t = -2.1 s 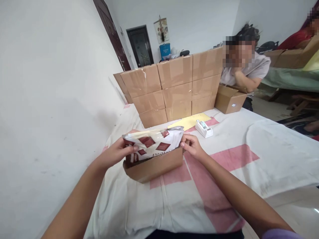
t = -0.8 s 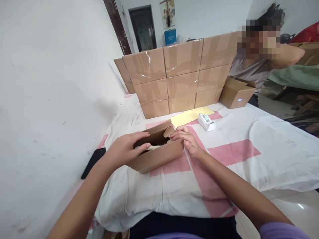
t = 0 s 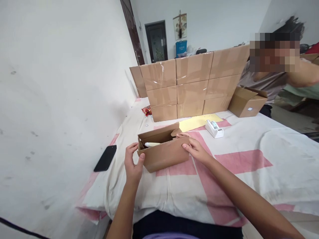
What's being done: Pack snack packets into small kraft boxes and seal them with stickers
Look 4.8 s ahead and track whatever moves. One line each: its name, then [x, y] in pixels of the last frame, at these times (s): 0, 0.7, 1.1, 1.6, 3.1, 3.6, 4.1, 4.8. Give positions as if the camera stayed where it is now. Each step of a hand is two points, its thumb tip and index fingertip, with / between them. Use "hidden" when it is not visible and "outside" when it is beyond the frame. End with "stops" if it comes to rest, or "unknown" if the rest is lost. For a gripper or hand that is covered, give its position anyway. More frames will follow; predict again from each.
left hand: [142, 153]/[140, 147] [144, 156]/[142, 149] [139, 138]/[140, 136] [146, 143]/[142, 132] [166, 152]/[167, 140] stops
right hand: [183, 145]/[176, 142] [181, 147]/[176, 146] [181, 147]/[177, 146] [181, 146]/[177, 146] [218, 121]/[220, 122] unknown

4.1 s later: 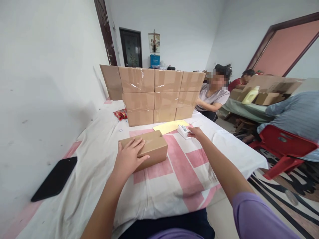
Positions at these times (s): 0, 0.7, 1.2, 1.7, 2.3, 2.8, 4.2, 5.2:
small kraft box: [145, 149] [145, 150] [146, 150] [145, 150] [145, 150] [146, 152] [158, 147] [161, 146]
clear tape strip: hidden hidden hidden hidden hidden [191, 138] [168, 131] [160, 141]
left hand: [146, 154]/[145, 142] [147, 154]/[145, 143] [147, 154]/[145, 143] [146, 155]/[144, 143] [146, 154]/[143, 142] [147, 153]/[145, 143] [156, 165]/[164, 150] [165, 163]/[167, 148]
right hand: [189, 124]/[188, 125] [191, 131]/[194, 133] [190, 133]/[194, 135] [190, 135]/[193, 135] [190, 132]/[189, 133] [191, 134]/[190, 135] [168, 129]/[174, 131] [159, 142]/[165, 140]

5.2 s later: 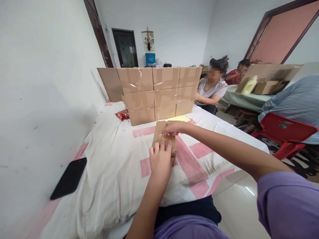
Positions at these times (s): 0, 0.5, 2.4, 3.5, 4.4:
small kraft box: [164, 141] [165, 140] [166, 141] [172, 139] hidden
clear tape strip: [163, 135] [165, 136] [166, 139] hidden [160, 128]
left hand: [170, 156]/[170, 142] [170, 155]/[170, 142] [169, 157]/[172, 143] [172, 158]/[171, 142] [131, 119]/[129, 117]
right hand: [163, 136]/[168, 134] [163, 135]/[167, 134] [167, 138]/[176, 134] unknown

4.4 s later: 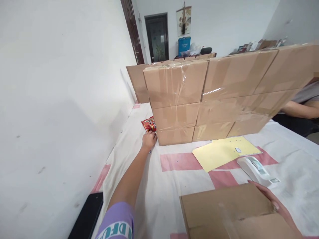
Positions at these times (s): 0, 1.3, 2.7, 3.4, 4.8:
small blue and white sticker: hidden [222, 165] [217, 154] [210, 151] [210, 154]
left hand: [158, 135]/[156, 132] [222, 162]/[220, 168] [214, 154]/[212, 160] [210, 152]/[207, 158] [213, 155]/[206, 160]

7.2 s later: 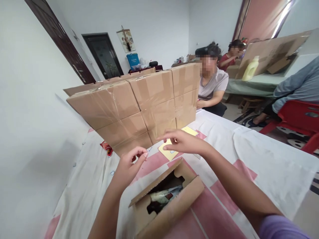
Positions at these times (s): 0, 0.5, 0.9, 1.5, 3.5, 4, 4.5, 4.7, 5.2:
small kraft box: [167, 199] [172, 208] [169, 210] [169, 207] [169, 199] [170, 195] [171, 192] stops
clear tape strip: hidden [171, 221] [171, 221] [170, 210] [166, 193] stops
small blue and white sticker: [149, 150] [191, 163] hidden hidden hidden [199, 164] [195, 174] [195, 171] [192, 180]
left hand: [147, 154]/[147, 158] [166, 207]/[163, 178] [169, 223]/[164, 181] [163, 197]/[161, 185] unknown
right hand: [164, 147]/[157, 143] [195, 165]/[190, 167] [185, 179]/[178, 179] [179, 172]/[175, 174] [184, 172]/[177, 175] [201, 160]/[196, 163] [194, 170]/[193, 172] [195, 170]/[194, 172] [192, 180]/[192, 178]

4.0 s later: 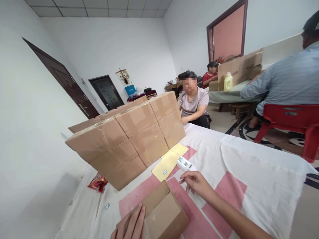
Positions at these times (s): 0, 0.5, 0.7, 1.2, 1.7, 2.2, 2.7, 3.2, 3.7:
small kraft box: [153, 220] [156, 218] [155, 214] [155, 217] [155, 217] [154, 215] [153, 211] [152, 211] [156, 218]
small blue and white sticker: [181, 181] [179, 193] [179, 189] [177, 200] [178, 205] [178, 204] [176, 201] [175, 202] hidden
right hand: [182, 177]/[180, 181] [177, 189]/[178, 192] [178, 188]/[179, 191] [177, 201]/[178, 198] [176, 202]/[179, 201] [180, 206]/[180, 207] [187, 225]/[173, 208] [188, 226]/[174, 201] outside/[178, 189]

